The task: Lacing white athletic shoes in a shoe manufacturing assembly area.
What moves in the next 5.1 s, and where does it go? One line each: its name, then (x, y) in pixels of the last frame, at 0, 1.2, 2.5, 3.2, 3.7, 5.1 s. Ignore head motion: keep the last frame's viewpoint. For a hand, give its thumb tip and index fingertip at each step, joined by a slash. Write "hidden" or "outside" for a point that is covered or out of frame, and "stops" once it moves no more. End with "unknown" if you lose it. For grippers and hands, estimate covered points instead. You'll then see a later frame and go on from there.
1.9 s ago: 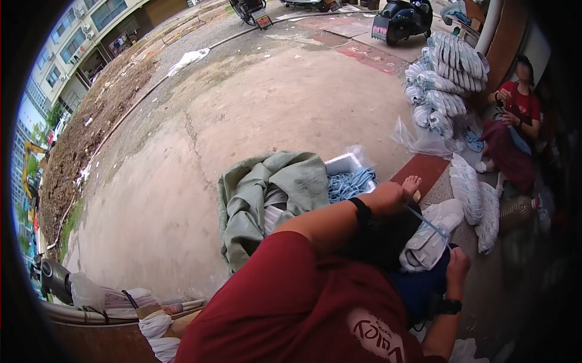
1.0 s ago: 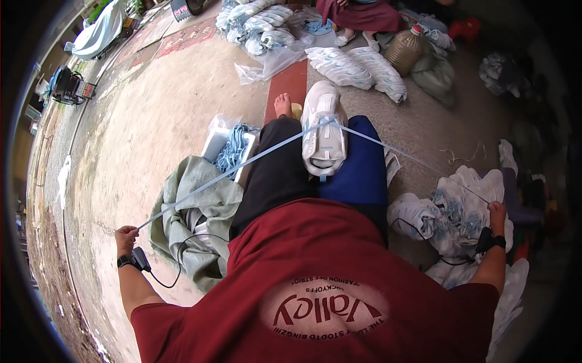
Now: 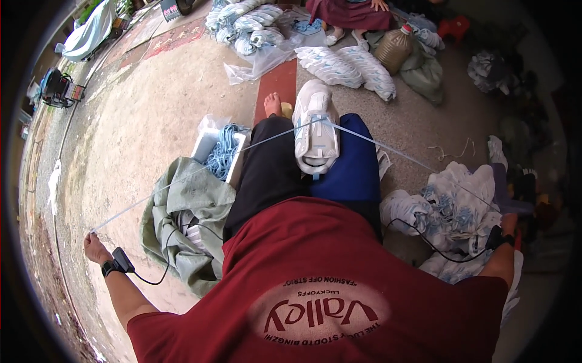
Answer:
left hand: (91, 231)/(92, 230) (295, 124)/(292, 130) (328, 127)/(324, 127) (315, 138)/(312, 142) (307, 112)/(305, 114) (303, 122)/(304, 120)
right hand: (507, 217)/(507, 221) (337, 121)/(337, 124) (332, 125)/(330, 122) (322, 127)/(319, 124) (316, 131)/(318, 120) (312, 121)/(311, 121)

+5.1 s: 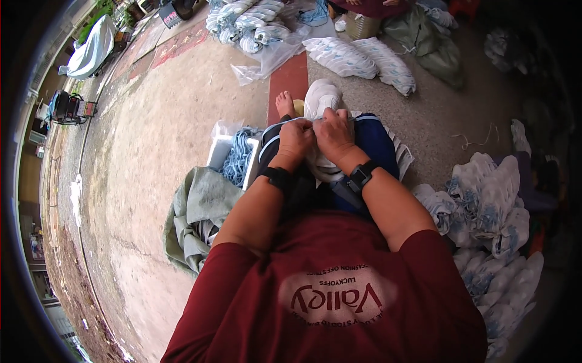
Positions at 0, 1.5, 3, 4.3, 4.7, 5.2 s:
light blue shoelace: (314, 122) (329, 127) (326, 127) (332, 126) (332, 128) (327, 128)
left hand: (310, 129)/(312, 126) (233, 161)/(237, 153) (306, 120)/(301, 121) (296, 136)/(291, 139) (302, 187)/(296, 188) (291, 177)/(289, 177)
right hand: (317, 128)/(317, 128) (407, 142)/(406, 129) (346, 130)/(350, 139) (416, 143)/(420, 139) (394, 154)/(394, 147) (354, 140)/(341, 126)

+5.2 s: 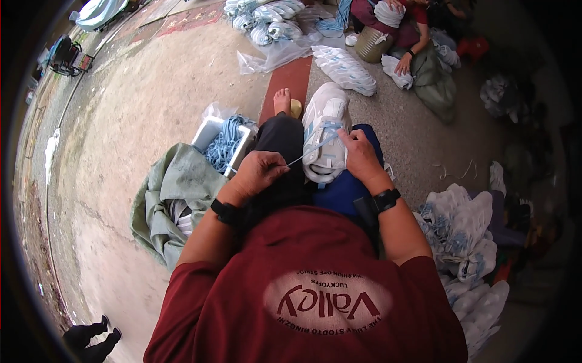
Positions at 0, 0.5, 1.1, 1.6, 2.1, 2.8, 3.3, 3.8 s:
left hand: (285, 170)/(283, 169) (262, 144)/(260, 142) (138, 197)/(138, 196) (140, 207)/(137, 212) (296, 159)/(293, 160) (303, 129)/(301, 132) stops
right hand: (349, 147)/(340, 131) (363, 141)/(360, 137) (471, 190)/(471, 191) (499, 230)/(500, 234) (353, 168)/(356, 172) (345, 132)/(347, 137) (345, 131)/(350, 134) (341, 135)/(347, 136)

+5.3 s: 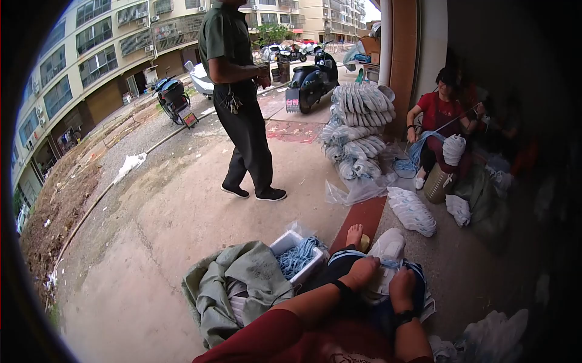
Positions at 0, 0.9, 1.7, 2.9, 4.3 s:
left hand: (379, 269)/(376, 267) (374, 263)/(372, 262) (391, 276)/(393, 273) (395, 272)/(391, 271) (380, 261)/(377, 258)
right hand: (399, 273)/(400, 273) (408, 285)/(406, 289) (393, 282)/(397, 270) (399, 280)/(399, 277) (403, 264)/(402, 262)

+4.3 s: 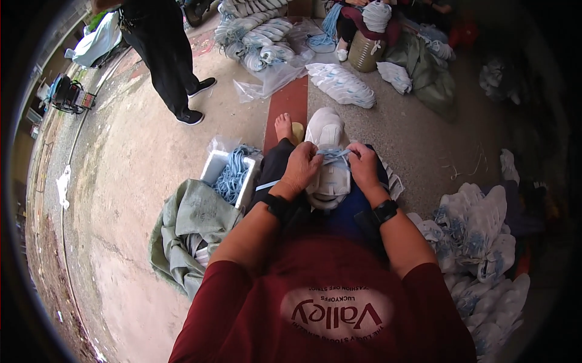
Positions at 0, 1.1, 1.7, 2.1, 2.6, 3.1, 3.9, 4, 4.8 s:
left hand: (320, 157)/(315, 155) (316, 160)/(307, 158) (264, 183)/(264, 173) (176, 183)/(177, 180) (151, 185)/(152, 184) (148, 223)/(147, 226) (313, 162)/(311, 164) stops
right hand: (350, 153)/(348, 151) (350, 163)/(350, 166) (400, 179)/(402, 177) (466, 193)/(469, 194) (487, 190)/(489, 192) (505, 213)/(506, 215) (348, 160)/(348, 162) (349, 159)/(349, 162) (342, 168)/(348, 169)

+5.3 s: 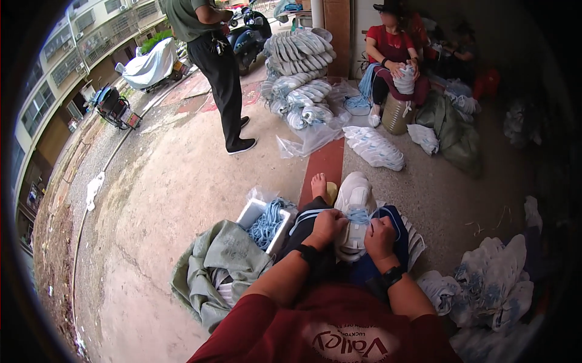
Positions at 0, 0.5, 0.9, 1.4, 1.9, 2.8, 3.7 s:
right hand: (371, 226)/(372, 226) (355, 222)/(354, 222) (351, 220)/(354, 217) (349, 219)/(350, 219) (392, 211)/(392, 217) (372, 222)/(371, 218) (379, 221)/(375, 218)

